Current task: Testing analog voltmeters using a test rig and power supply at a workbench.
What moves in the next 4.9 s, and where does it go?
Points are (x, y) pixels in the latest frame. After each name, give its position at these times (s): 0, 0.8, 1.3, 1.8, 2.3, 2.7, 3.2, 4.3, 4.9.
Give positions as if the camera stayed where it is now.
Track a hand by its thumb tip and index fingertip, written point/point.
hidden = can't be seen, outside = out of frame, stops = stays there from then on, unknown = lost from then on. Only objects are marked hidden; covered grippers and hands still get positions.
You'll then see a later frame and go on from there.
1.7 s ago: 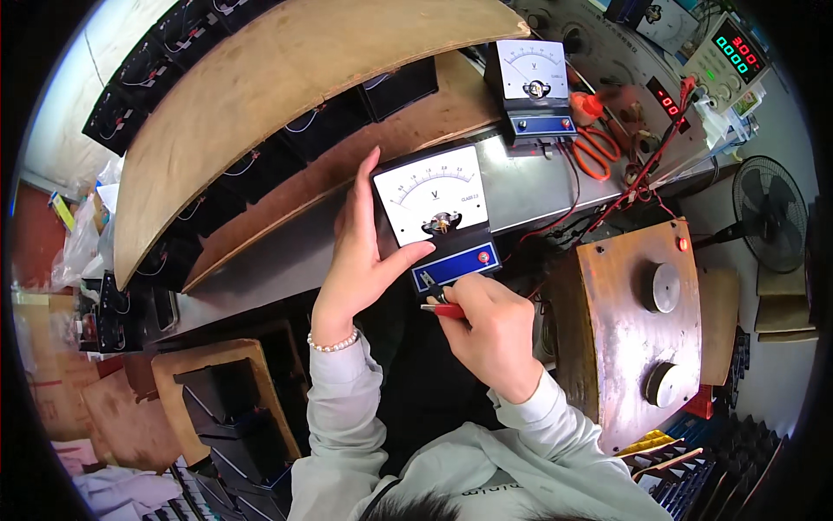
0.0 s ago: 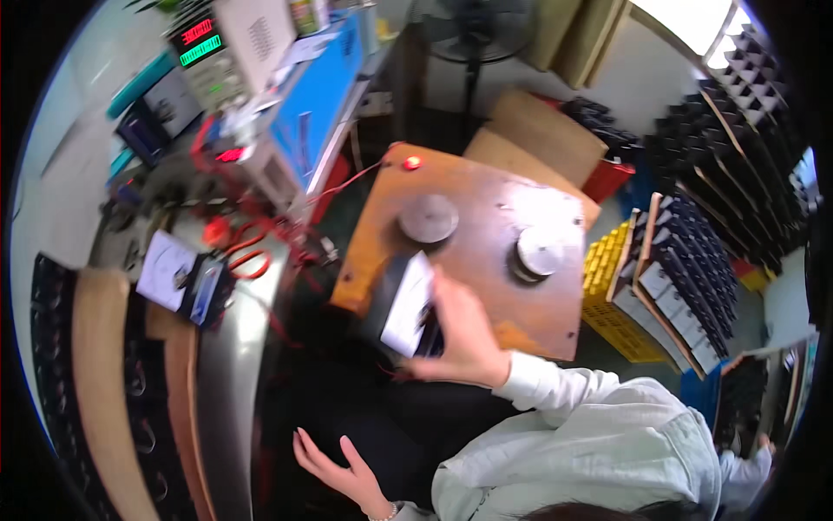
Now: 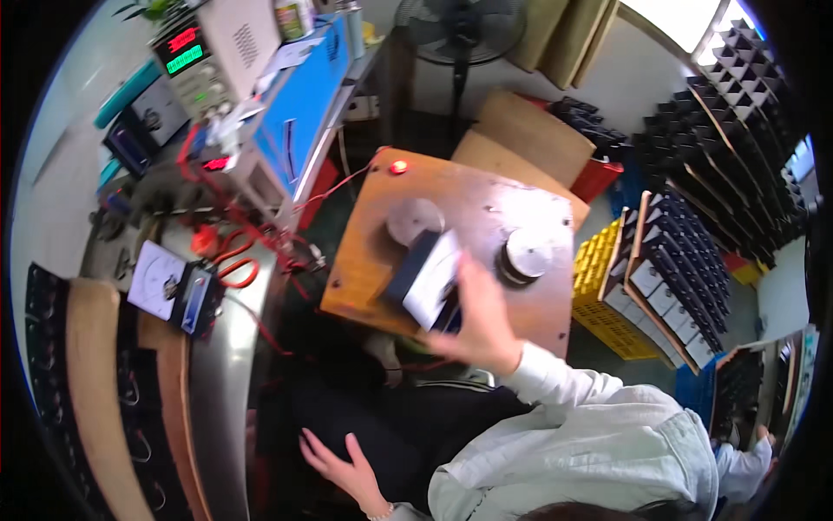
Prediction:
analog voltmeter with white dial and black case: (429, 283) (548, 222) (543, 227) (487, 241) (397, 282) (472, 219) (471, 218) (490, 212) (262, 403)
left hand: (348, 435)/(297, 430) (306, 394)/(304, 391) (316, 392)/(296, 379) (387, 409)/(346, 381) (438, 312)/(372, 269) (458, 257)/(456, 184) (455, 255)/(455, 187) (468, 225)/(475, 186) (287, 426)/(212, 439)
right hand: (429, 339)/(457, 263) (527, 247)/(577, 221) (520, 254)/(577, 225) (470, 285)/(525, 220) (465, 330)/(476, 292) (483, 314)/(481, 307) (479, 318)/(477, 310) (493, 287)/(504, 254) (274, 359)/(261, 354)

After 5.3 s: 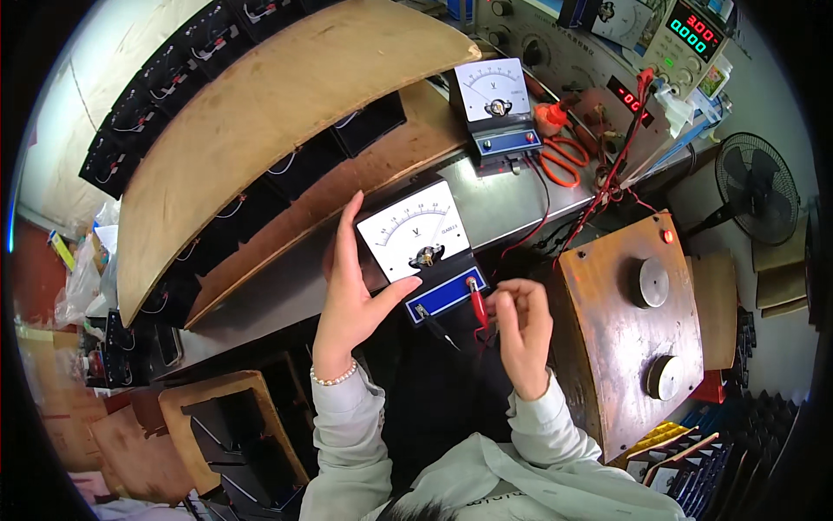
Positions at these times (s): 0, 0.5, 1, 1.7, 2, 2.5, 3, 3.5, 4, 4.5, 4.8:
analog voltmeter with white dial and black case: (422, 251) (430, 245) (437, 254) (431, 248) (434, 248) (435, 246) (435, 249) (437, 254) (157, 471) (216, 476) (200, 479)
red alligator clip test lead: (479, 305) (490, 299) (495, 299) (506, 321) (514, 299) (497, 289) (484, 308) (544, 304) (445, 379) (469, 339) (471, 336)
left hand: (421, 280)/(362, 194) (426, 276)/(354, 192) (433, 284)/(353, 199) (441, 261)/(368, 208) (443, 260)/(369, 208) (428, 279)/(351, 199) (422, 280)/(362, 186) (426, 284)/(367, 222) (188, 478)/(146, 494) (227, 492)/(192, 468) (110, 282)/(83, 263)
right hand: (499, 296)/(498, 285) (483, 308)/(494, 297) (486, 306)/(502, 304) (492, 326)/(510, 318) (503, 305)/(519, 301) (485, 293)/(502, 290) (474, 314)/(491, 309) (523, 309)/(531, 310) (427, 388)/(435, 382) (457, 343)/(466, 336) (458, 342)/(469, 332)

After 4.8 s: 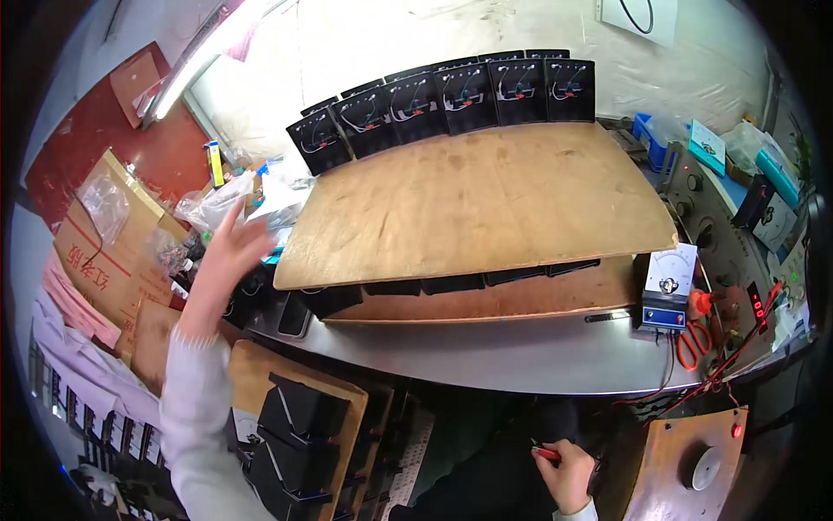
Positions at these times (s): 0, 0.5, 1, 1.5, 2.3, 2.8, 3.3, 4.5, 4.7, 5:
analog voltmeter with white dial and black case: (319, 141) (300, 141) (339, 164) (408, 201) (559, 368) (555, 369) (552, 366) (632, 460) outside outside
analog voltmeter with white dial and black case: (366, 122) (348, 115) (410, 148) (456, 145) stops
analog voltmeter with white dial and black case: (415, 108) (415, 108) (472, 137) (533, 140) stops
red alligator clip test lead: (547, 453) (557, 454) (546, 474) (550, 489) (560, 459) (540, 448) (580, 437) hidden hidden hidden
black alligator clip test lead: hidden hidden hidden hidden (551, 443) (539, 429) (542, 436) stops
left hand: (271, 245)/(242, 205) (372, 125)/(300, 111) (367, 184)/(336, 128) (421, 254)/(425, 229) (535, 385)/(532, 314) (530, 383)/(530, 307) (535, 384)/(530, 306) (574, 485)/(603, 448) (572, 493)/(597, 470) (543, 457)/(564, 436)
right hand: (535, 453)/(547, 450) (551, 452)/(560, 450) (539, 474)/(549, 471) (538, 489)/(552, 488) (542, 451)/(559, 452) (532, 434)/(548, 435) (564, 438)/(578, 436) (601, 487)/(672, 476) unknown

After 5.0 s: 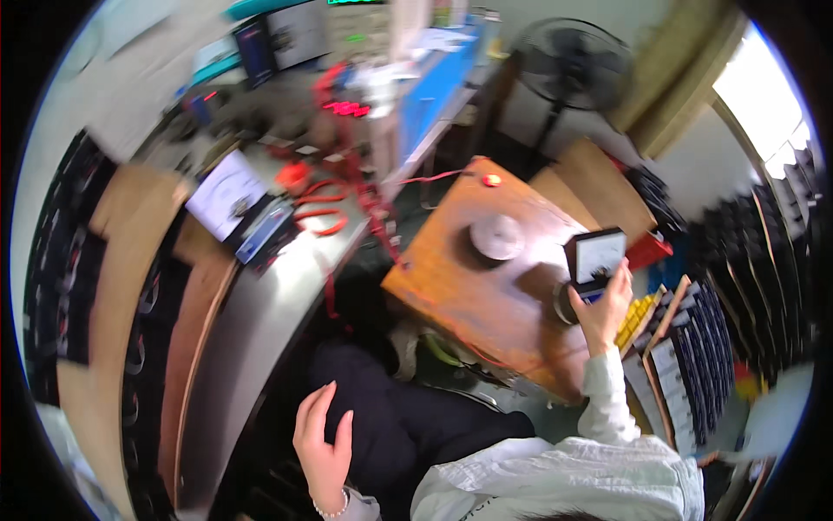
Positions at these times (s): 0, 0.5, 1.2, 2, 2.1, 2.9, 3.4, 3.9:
analog voltmeter with white dial and black case: (596, 264) (256, 380) (249, 380) (253, 383) (254, 380) (202, 479) outside hidden
red alligator clip test lead: hidden hidden (323, 386) (341, 414) (330, 420) (384, 386) (382, 373) (389, 386)
left hand: (347, 413)/(333, 387) (281, 403)/(196, 378) (268, 405)/(189, 373) (270, 407)/(189, 381) (272, 404)/(191, 378) (259, 516)/outside outside outside
right hand: (572, 291)/(622, 258) (301, 418)/(280, 344) (334, 397)/(326, 373) (342, 428)/(332, 412) (329, 429)/(317, 414) (371, 396)/(373, 388) (372, 386)/(371, 375) (380, 399)/(378, 387)

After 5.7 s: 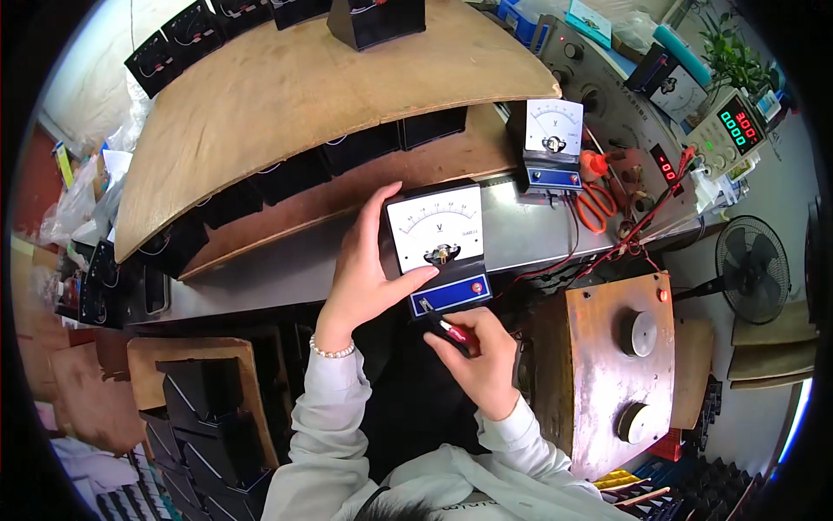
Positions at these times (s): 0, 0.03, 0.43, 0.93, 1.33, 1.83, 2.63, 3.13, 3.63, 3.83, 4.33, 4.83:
analog voltmeter with white dial and black case: (440, 247) (441, 248) (434, 245) (426, 242) (468, 301) (648, 416) (646, 415) (647, 416) (652, 414) (598, 345) (442, 260) (444, 261)
red alligator clip test lead: (457, 333) (458, 333) (491, 302) (485, 300) hidden hidden hidden hidden hidden hidden (483, 321) (483, 321)
left hand: (428, 270)/(394, 188) (427, 270)/(393, 188) (423, 271)/(389, 186) (416, 270)/(379, 185) (453, 336)/(437, 262) (513, 396)/(537, 371) (494, 419)/(486, 412) (498, 404)/(475, 416) (489, 389)/(506, 361) (477, 372)/(473, 323) (426, 288)/(391, 189) (426, 292)/(388, 188)
right hand: (436, 331)/(454, 326) (438, 334)/(458, 326) (483, 308)/(501, 306) (469, 312)/(490, 292) (435, 352)/(526, 288) (628, 411)/(660, 436) (625, 406)/(658, 437) (627, 408)/(659, 436) (632, 410)/(667, 427) (555, 371)/(623, 352) (457, 322)/(506, 270) (468, 335)/(504, 298)

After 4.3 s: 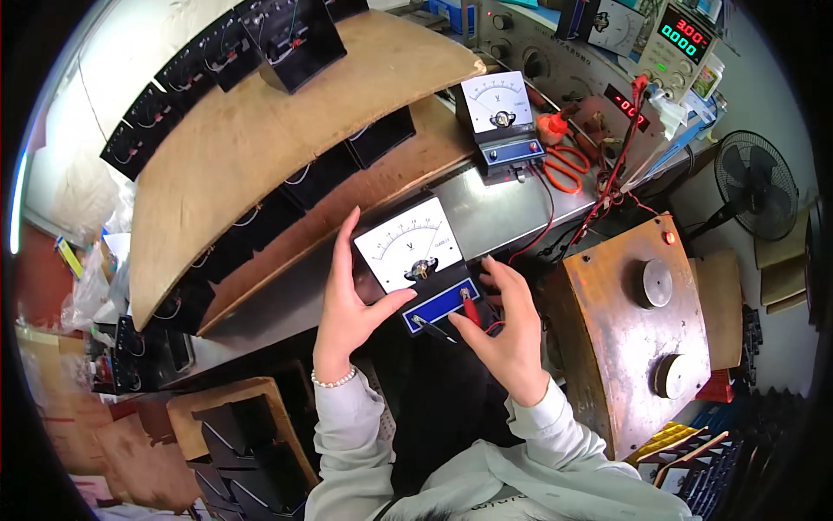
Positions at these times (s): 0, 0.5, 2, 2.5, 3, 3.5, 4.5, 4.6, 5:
analog voltmeter with white dial and black case: (418, 263) (420, 264) (183, 432) (195, 437) stops
analog voltmeter with white dial and black case: (298, 42) (298, 42) (298, 42) (298, 42) (323, 44) (361, 88) (425, 261) stops
red alligator clip test lead: (471, 310) (471, 310) (472, 366) (497, 369) (532, 381) (519, 353) (452, 339) (458, 336) (483, 302)
black alligator clip test lead: (435, 332) (435, 332) (446, 365) (474, 366) (513, 374) (497, 346) (435, 328) stops
left hand: (415, 292)/(360, 211) (416, 296)/(357, 210) (186, 440)/(144, 425) (178, 343)/(142, 296) (340, 65)/(314, 50) (363, 117)/(276, 66) (417, 291)/(362, 215) stops
right hand: (455, 318)/(488, 257) (469, 328)/(494, 285) (460, 365)/(464, 354) (479, 370)/(484, 359) (515, 380)/(521, 369) (499, 353)/(507, 339) (435, 339)/(452, 333) (443, 340)/(460, 331) (483, 307)/(500, 304)

